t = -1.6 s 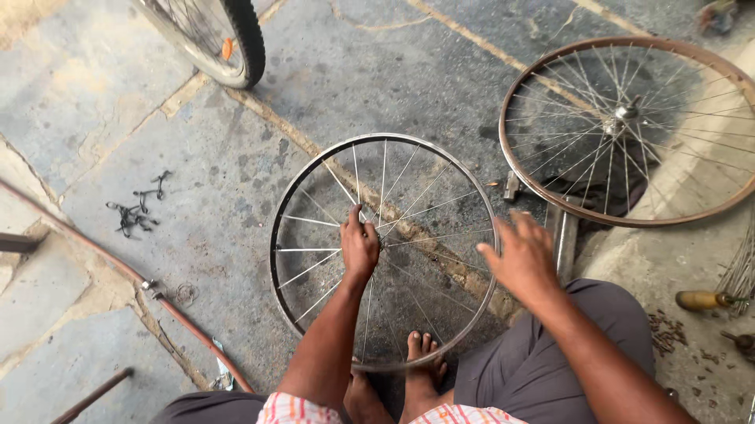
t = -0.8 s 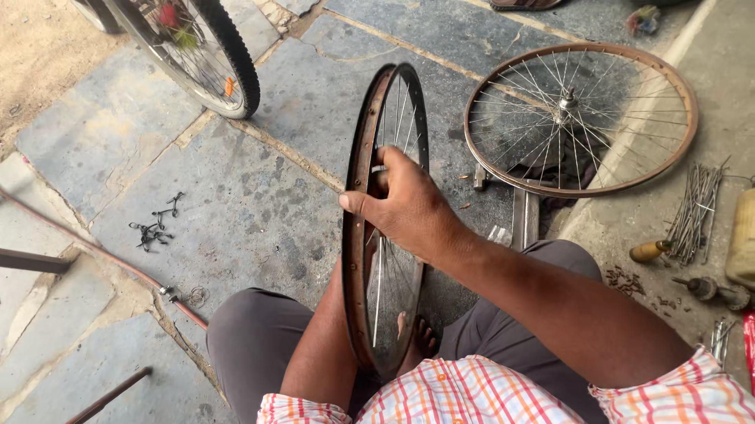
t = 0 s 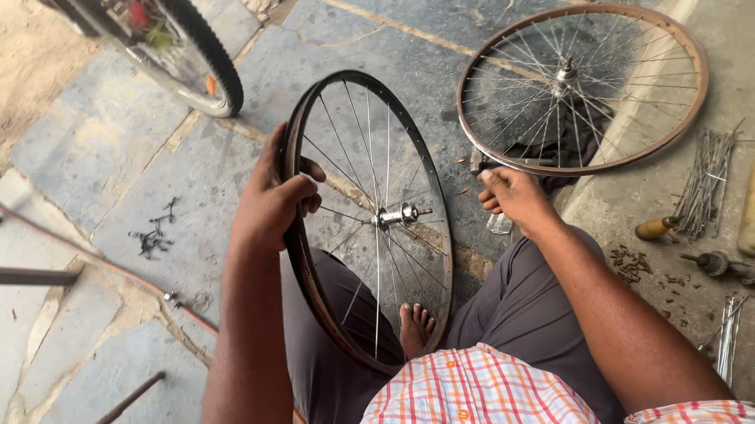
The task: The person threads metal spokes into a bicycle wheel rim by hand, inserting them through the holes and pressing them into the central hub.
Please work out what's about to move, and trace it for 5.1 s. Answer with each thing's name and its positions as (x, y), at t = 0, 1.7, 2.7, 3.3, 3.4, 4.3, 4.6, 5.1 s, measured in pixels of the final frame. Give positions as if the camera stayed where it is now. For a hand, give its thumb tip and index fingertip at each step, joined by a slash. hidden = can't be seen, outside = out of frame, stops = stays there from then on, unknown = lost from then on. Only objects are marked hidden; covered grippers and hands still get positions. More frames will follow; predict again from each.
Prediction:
black-rimmed bicycle wheel: (372, 219) hidden (418, 218) (421, 216) (418, 216) (429, 218) (428, 217) (421, 218)
bunch of shiny spokes: hidden outside outside outside outside (748, 352) outside outside
steel open-ended spanner: hidden (597, 382) outside outside outside stops
steel ring spanner: hidden (595, 366) (639, 414) (652, 420) (666, 408) stops
right hand: (484, 176)/(479, 181) (689, 348)/(702, 353) outside/(661, 408) (655, 398)/(657, 391) (690, 378)/(699, 377) (694, 371)/(722, 373) (719, 380)/(743, 374) outside

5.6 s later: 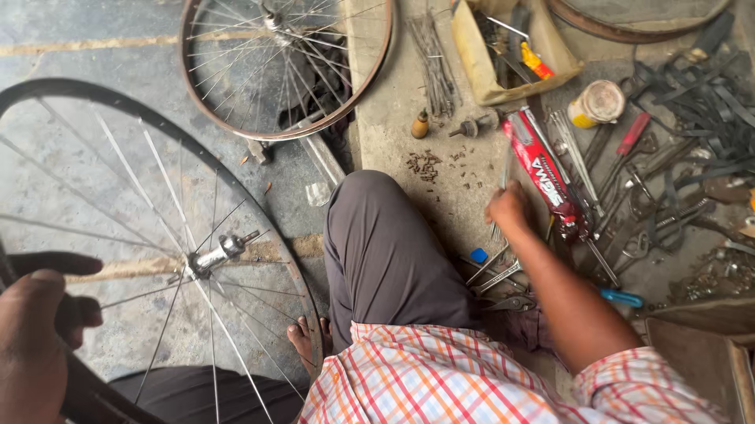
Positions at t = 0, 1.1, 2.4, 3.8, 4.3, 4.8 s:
black-rimmed bicycle wheel: (196, 264) (188, 262) (193, 260) (184, 261) (164, 284) (143, 299)
bunch of shiny spokes: (504, 183) (485, 180) (485, 185) (476, 205) stops
red Sigma spoke packet: (545, 173) (540, 154) (542, 183) stops
left hand: (47, 275)/(90, 268) (283, 314)/(289, 312) (283, 313)/(290, 310) (74, 290)/(101, 287) (19, 307)/outside (19, 314)/outside
right hand: (498, 178)/(504, 178) (530, 189)/(538, 183) (492, 199)/(495, 188) (441, 204)/(440, 195) (379, 223)/(355, 205) (318, 385)/(252, 400)

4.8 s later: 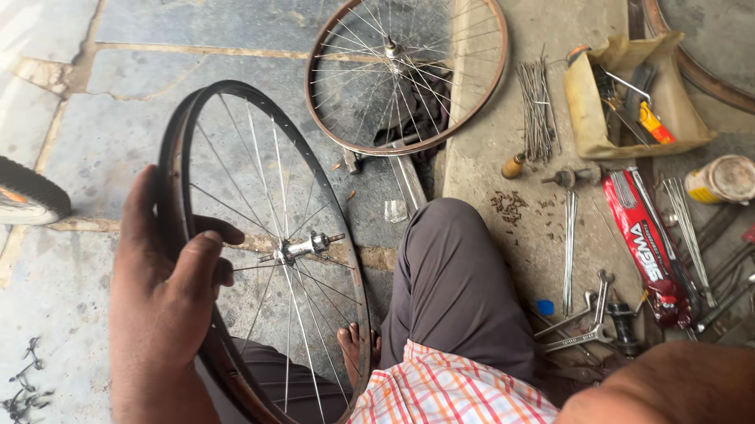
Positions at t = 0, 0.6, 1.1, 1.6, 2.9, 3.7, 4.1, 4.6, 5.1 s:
black-rimmed bicycle wheel: (278, 252) (274, 258) (271, 263) (260, 260) (272, 261) (282, 253) (286, 255) (292, 257) (294, 252)
single metal spoke: hidden hidden hidden hidden (387, 210) (371, 212) (366, 211) (362, 216) (341, 231)
left hand: (206, 237)/(157, 172) (211, 242)/(156, 174) (217, 247)/(161, 173) (205, 244)/(148, 176) (175, 270)/(125, 206) (209, 253)/(156, 180) (214, 254)/(163, 181) (224, 254)/(171, 178) (214, 222)/(187, 171)
right hand: (435, 352)/(395, 340) (449, 371)/(397, 361) (442, 345)/(392, 338) (421, 324)/(379, 324) (371, 216)/(373, 210) (363, 211)/(350, 218) stops

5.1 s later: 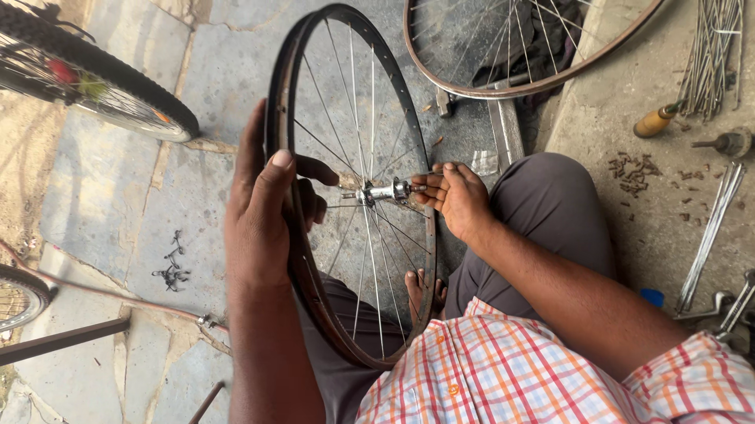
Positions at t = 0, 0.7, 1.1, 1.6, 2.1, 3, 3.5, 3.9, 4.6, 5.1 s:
black-rimmed bicycle wheel: (360, 193) (372, 184) (369, 192) (357, 193) (361, 198) (353, 171) (335, 217) (374, 174) (406, 165) (367, 182)
single metal spoke: (419, 179) (391, 176) (364, 187) (323, 163) (350, 165) hidden hidden hidden hidden hidden
single metal spoke: hidden hidden hidden hidden hidden hidden hidden hidden (744, 232) (682, 197)
left hand: (284, 155)/(266, 103) (271, 199)/(305, 177) (330, 198)/(337, 193) (226, 154)/(278, 115) (321, 113)/(331, 123) (359, 267)/(351, 199) (328, 209)/(295, 147) (329, 196)/(300, 137) (342, 192)/(307, 116) (316, 212)/(294, 150)
right hand: (447, 163)/(434, 168) (417, 174)/(403, 167) (410, 186)/(401, 175) (386, 193)/(377, 174) (353, 178)/(363, 177) (453, 131)/(460, 125) (644, 244)/(677, 232) (678, 237)/(728, 234) (712, 231)/(725, 236) (677, 195)/(673, 193)

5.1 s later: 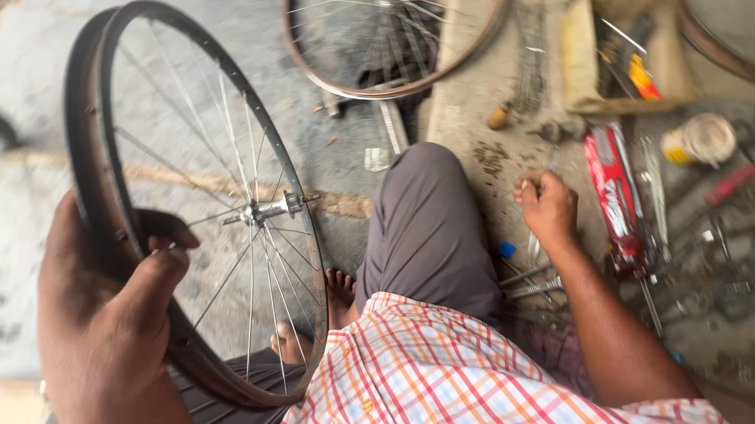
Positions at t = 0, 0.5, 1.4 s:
black-rimmed bicycle wheel: (236, 212) (166, 333) (98, 348)
single metal spoke: (531, 188) (456, 142) outside
left hand: (175, 254)/(136, 187) (113, 303)/(71, 247) outside/(8, 353)
right hand: (527, 187)/(525, 186) (454, 149)/(445, 143) (70, 353)/(68, 343)

